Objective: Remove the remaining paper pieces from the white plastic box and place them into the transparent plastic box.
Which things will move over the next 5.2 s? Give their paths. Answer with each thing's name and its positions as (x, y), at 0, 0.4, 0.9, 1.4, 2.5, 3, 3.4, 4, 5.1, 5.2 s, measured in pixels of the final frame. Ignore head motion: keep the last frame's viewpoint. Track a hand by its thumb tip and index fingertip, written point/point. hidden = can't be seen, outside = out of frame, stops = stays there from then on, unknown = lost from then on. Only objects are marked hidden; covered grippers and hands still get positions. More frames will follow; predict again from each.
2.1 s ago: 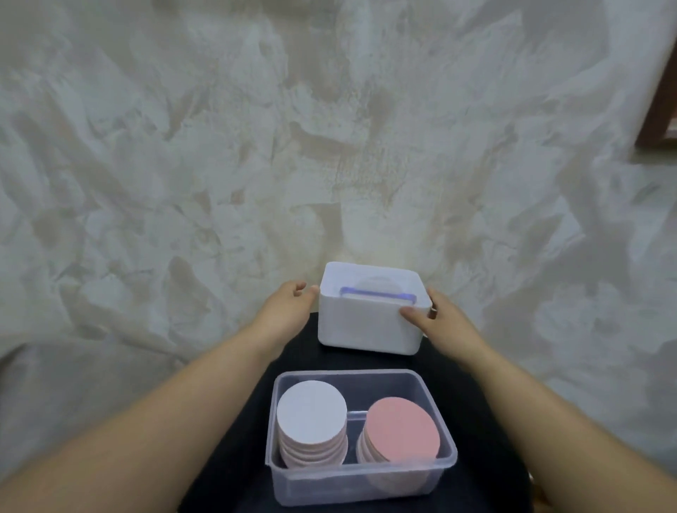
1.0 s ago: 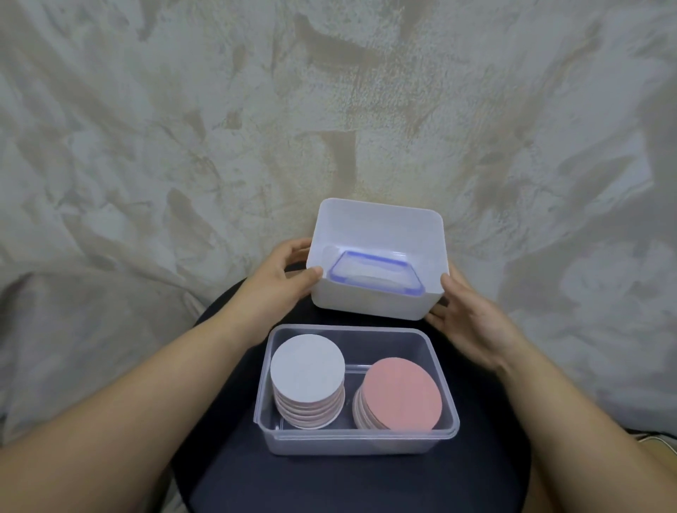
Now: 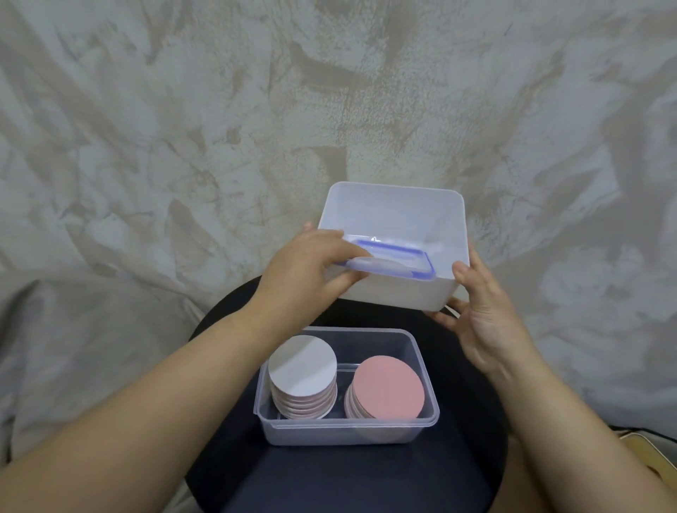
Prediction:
white plastic box: (395, 245) (390, 252) (401, 255) (388, 259) (360, 237) (379, 242) (415, 243) (401, 283) (381, 264) (381, 264)
clear lid with purple rim: (383, 257) (299, 178) (274, 290) (281, 300) stops
round white paper piece: hidden (361, 271) hidden hidden (350, 269) (363, 272) (316, 245) (329, 244) (274, 254) (252, 283)
left hand: (370, 268)/(367, 259) (260, 197)/(260, 196) (258, 306)/(257, 306) (275, 273)/(280, 255) (347, 259)/(360, 211) (357, 258)/(361, 246) (310, 244)/(311, 244) (323, 241)/(321, 237) (265, 251)/(262, 246) (243, 279)/(244, 272)
right hand: (448, 269)/(448, 228) (442, 262)/(453, 231) (454, 267)/(458, 243) (442, 273)/(443, 245) (419, 307)/(437, 223) (431, 312)/(454, 232) (466, 278)/(470, 238) (434, 304)/(456, 277) (433, 317)/(441, 283) (427, 349)/(436, 312)

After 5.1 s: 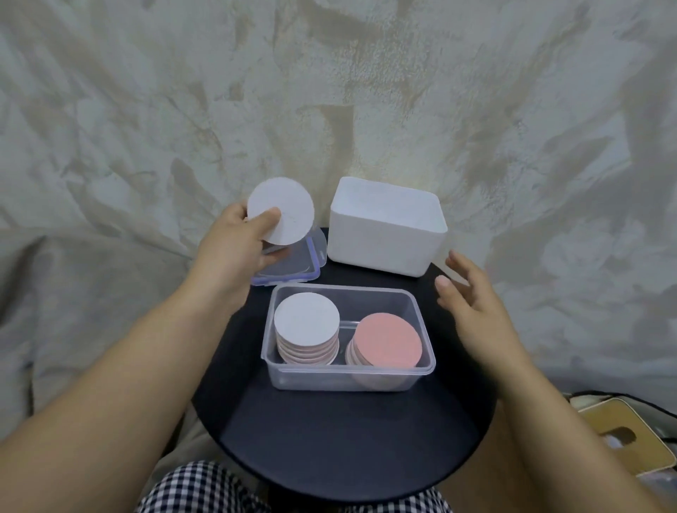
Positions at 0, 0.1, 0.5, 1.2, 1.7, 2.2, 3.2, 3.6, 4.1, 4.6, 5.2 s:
round white paper piece: (280, 210) (258, 240) (257, 294) (328, 345) (355, 398) (349, 403) (362, 274) (349, 291) (347, 293) (352, 293) (353, 297)
transparent plastic box: (347, 338) (347, 338) (358, 333) (388, 320) (393, 317) stops
left hand: (271, 207)/(268, 202) (250, 233)/(251, 226) (251, 282)/(253, 275) (333, 329)/(334, 322) (336, 379)/(349, 349) (321, 387)/(332, 356) (349, 295)/(335, 260) (354, 314)/(338, 272) (353, 313)/(335, 268) (353, 315)/(340, 268) (290, 294)/(286, 261)
right hand: (434, 276)/(444, 245) (428, 304)/(438, 271) (395, 380)/(419, 301) (393, 350)/(410, 300) (371, 384)/(370, 360) (385, 392)/(379, 351) (390, 273)/(380, 255) (377, 290)/(368, 276) (374, 310)/(376, 279) (368, 323)/(373, 296) (400, 315)/(397, 291)

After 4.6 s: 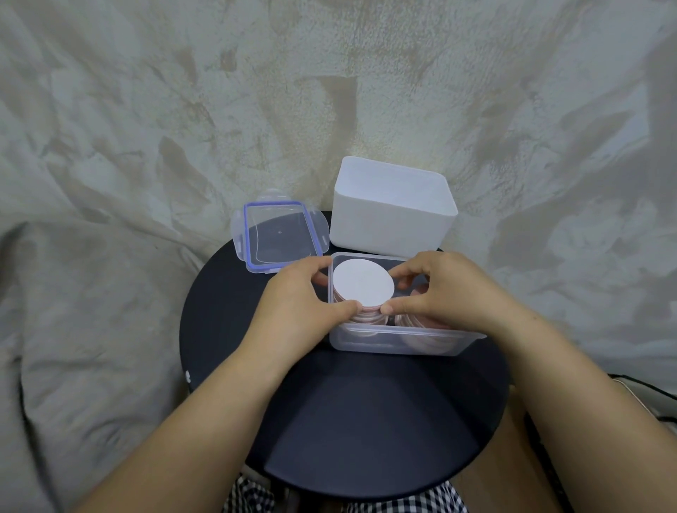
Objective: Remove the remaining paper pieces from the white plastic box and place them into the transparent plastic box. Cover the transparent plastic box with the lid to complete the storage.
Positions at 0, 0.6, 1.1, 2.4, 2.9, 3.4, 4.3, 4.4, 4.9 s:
clear lid with purple rim: (280, 235) (280, 235) (267, 242) (408, 282) (402, 294) (390, 313) stops
round white paper piece: (363, 282) (348, 307) stops
transparent plastic box: (403, 307) (403, 307) (403, 307) (403, 307) (398, 315) (388, 329) stops
left hand: (360, 304)/(345, 255) (292, 283)/(287, 247) (256, 277)/(268, 270) (343, 274)/(333, 255) (330, 288)/(322, 267) (314, 306)/(299, 275) (316, 305)/(306, 282) (315, 303)/(305, 277) (310, 306)/(309, 276)
right hand: (376, 313)/(379, 283) (410, 304)/(407, 278) (413, 313)/(407, 293) (467, 286)/(471, 268) (468, 301)/(475, 278) (462, 310)/(458, 293) (463, 302)/(451, 296) (460, 304)/(458, 294) (464, 313)/(448, 297)

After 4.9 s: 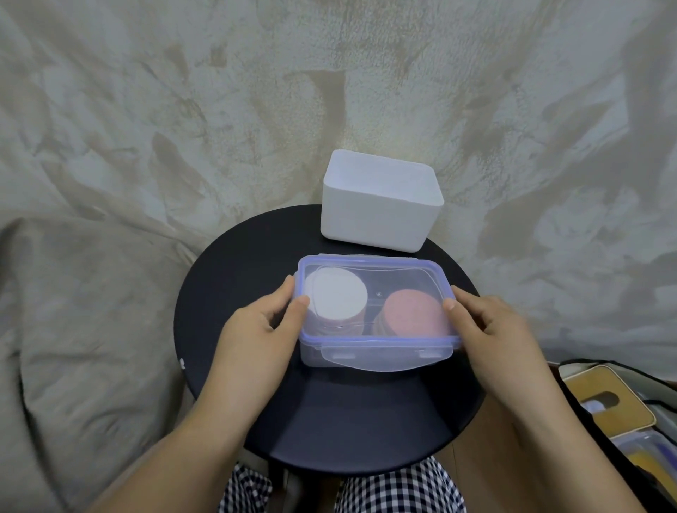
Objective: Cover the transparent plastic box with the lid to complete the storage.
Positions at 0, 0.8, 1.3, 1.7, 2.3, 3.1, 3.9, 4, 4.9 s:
clear lid with purple rim: (378, 299) (378, 300) (375, 300) (381, 299) (376, 300) (377, 298) (374, 245) (374, 246) (377, 239)
round white paper piece: (336, 293) (336, 293) (336, 293) (336, 293) (336, 293) (336, 293) (341, 239) (340, 240) (348, 228)
transparent plastic box: (377, 316) (376, 316) (376, 316) (376, 316) (376, 316) (375, 314) (373, 262) (372, 261) (376, 256)
left hand: (300, 293)/(299, 264) (338, 300)/(328, 250) (359, 344)/(352, 295) (362, 305)/(347, 254) (366, 291)/(350, 242) (351, 354)/(330, 275) (341, 277)/(330, 225) (340, 276)/(330, 225) (362, 274)/(357, 251)
right hand: (449, 297)/(434, 283) (443, 303)/(444, 262) (414, 363)/(422, 292) (426, 312)/(420, 268) (390, 300)/(382, 252) (418, 344)/(433, 272) (399, 290)/(425, 237) (398, 289)/(424, 237) (396, 284)/(390, 247)

